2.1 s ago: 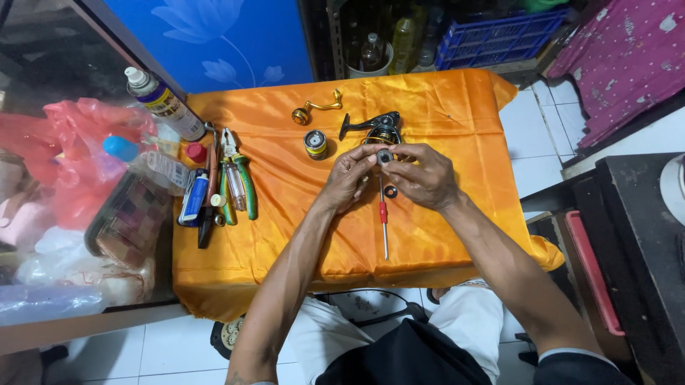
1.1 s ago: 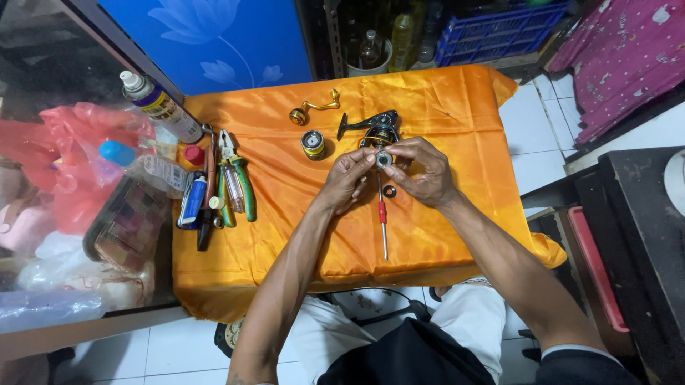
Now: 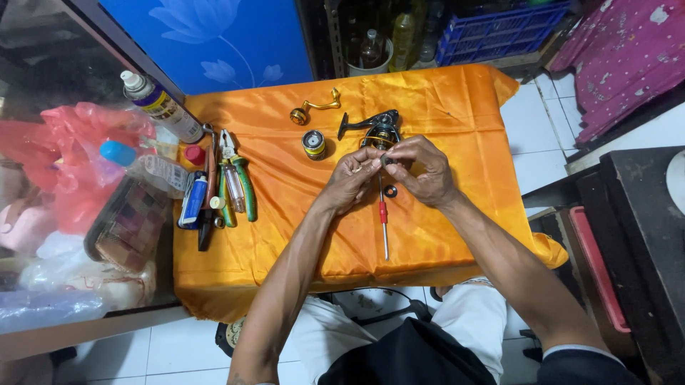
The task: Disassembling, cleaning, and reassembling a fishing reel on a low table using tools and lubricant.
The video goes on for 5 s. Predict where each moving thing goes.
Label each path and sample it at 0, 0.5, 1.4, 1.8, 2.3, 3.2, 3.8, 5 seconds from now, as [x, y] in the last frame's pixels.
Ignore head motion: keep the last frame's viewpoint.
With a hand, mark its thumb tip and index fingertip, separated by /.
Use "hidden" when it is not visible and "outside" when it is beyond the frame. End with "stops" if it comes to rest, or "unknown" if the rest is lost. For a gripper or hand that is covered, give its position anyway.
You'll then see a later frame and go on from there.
round grey metal reel part: [386, 160] [385, 158] [385, 159] [386, 160] [377, 148] [377, 151] [377, 152] [378, 156]
small black ring cap: [391, 191] [391, 191] [391, 191] [391, 191] [392, 190] [408, 173] [401, 181] [401, 191]
left hand: [378, 161]/[385, 157] [379, 159]/[385, 156] [380, 160]/[387, 158] [378, 160]/[385, 158] [364, 148]/[373, 144] [366, 149]/[374, 147] [366, 150]/[374, 148] [375, 157]/[374, 149]
right hand: [386, 167]/[387, 154] [386, 165]/[387, 157] [385, 165]/[388, 158] [384, 166]/[391, 161] [398, 200]/[395, 188] [411, 173]/[407, 164] [405, 182]/[403, 172] [389, 159]/[384, 152]

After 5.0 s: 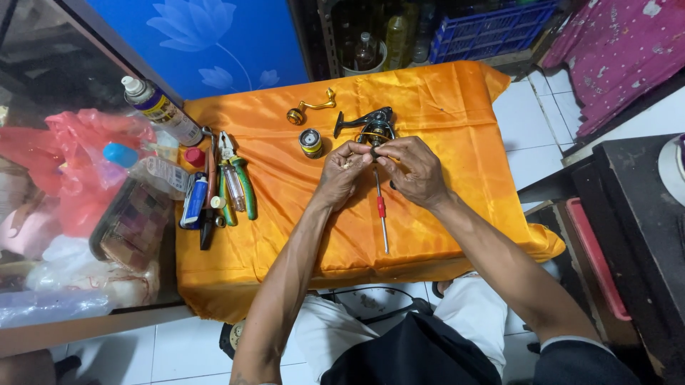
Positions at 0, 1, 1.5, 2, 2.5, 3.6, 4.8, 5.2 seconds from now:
round grey metal reel part: [372, 154] [378, 157] [380, 156] [391, 144] [389, 145] [379, 154] stops
left hand: [369, 155]/[369, 147] [374, 161]/[371, 151] [377, 159]/[374, 151] [356, 144]/[360, 130] [352, 148]/[351, 121] [376, 161]/[380, 147] stops
right hand: [382, 156]/[377, 149] [383, 161]/[382, 153] [385, 159]/[381, 150] [394, 145]/[394, 135] [389, 149]/[390, 139] [381, 157]/[379, 148] stops

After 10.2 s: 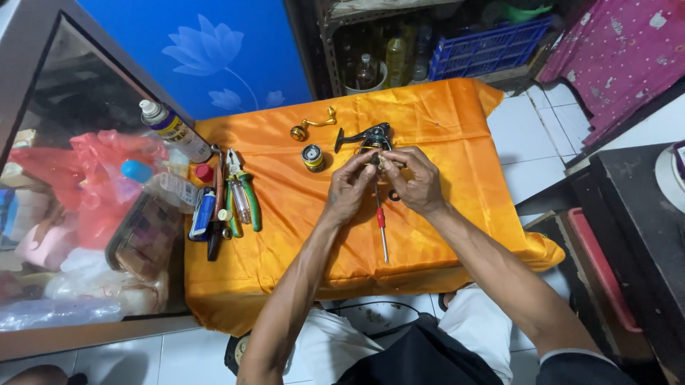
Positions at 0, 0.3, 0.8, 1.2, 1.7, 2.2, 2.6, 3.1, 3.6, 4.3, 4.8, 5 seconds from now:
round grey metal reel part: [376, 159] [376, 162] [378, 162] [379, 163] [377, 163] [377, 169] [375, 165] [373, 164] [375, 167] [379, 167] [378, 172] [381, 174]
small stained tissue wad: [387, 166] [389, 168] [393, 168] [404, 159] [388, 162] [395, 166] [393, 168] [390, 170] [396, 168] [403, 171] stops
left hand: [377, 168]/[380, 151] [375, 171]/[381, 157] [380, 170]/[385, 153] [373, 166]/[378, 155] [371, 165]/[374, 157] [369, 166]/[374, 164] [367, 162]/[372, 158] [365, 160]/[369, 154] [369, 164]/[371, 160] [373, 173]/[378, 167] [372, 167]/[379, 179] [372, 169]/[378, 182]
right hand: [385, 162]/[383, 152] [385, 166]/[383, 158] [385, 166]/[385, 154] [400, 154]/[401, 145] [380, 169]/[378, 151] [386, 167]/[384, 160] [384, 163]/[376, 153] [380, 173]/[379, 153] [383, 166]/[379, 154] [388, 163]/[382, 152] [385, 171]/[377, 161] [388, 168]/[382, 163]

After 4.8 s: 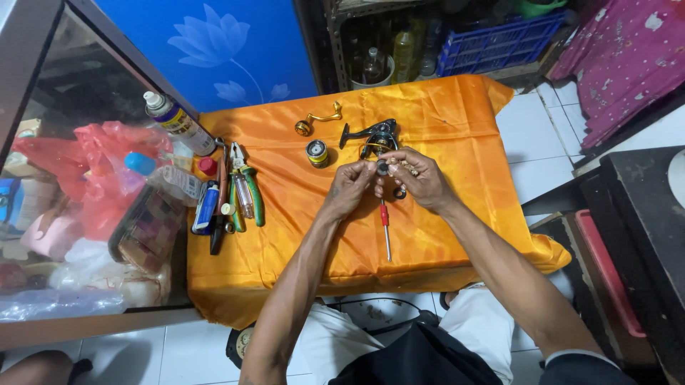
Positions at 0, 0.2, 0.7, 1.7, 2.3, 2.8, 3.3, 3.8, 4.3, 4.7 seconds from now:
round grey metal reel part: [382, 168] [385, 170] [377, 181] [358, 212] [382, 163] [383, 163] [379, 165] [379, 165] [378, 163] [384, 169]
small stained tissue wad: [408, 168] [408, 167] [405, 170] [405, 166] [407, 164] [403, 163] [398, 165] [391, 156] [395, 169] [411, 170]
left hand: [376, 163]/[383, 175] [376, 165]/[382, 177] [371, 160]/[373, 161] [362, 224]/[361, 207] [391, 170]/[385, 149] [386, 171]/[386, 150] [378, 167]/[378, 160] [372, 162]/[378, 161] [377, 171]/[380, 160] [379, 174]/[385, 169]

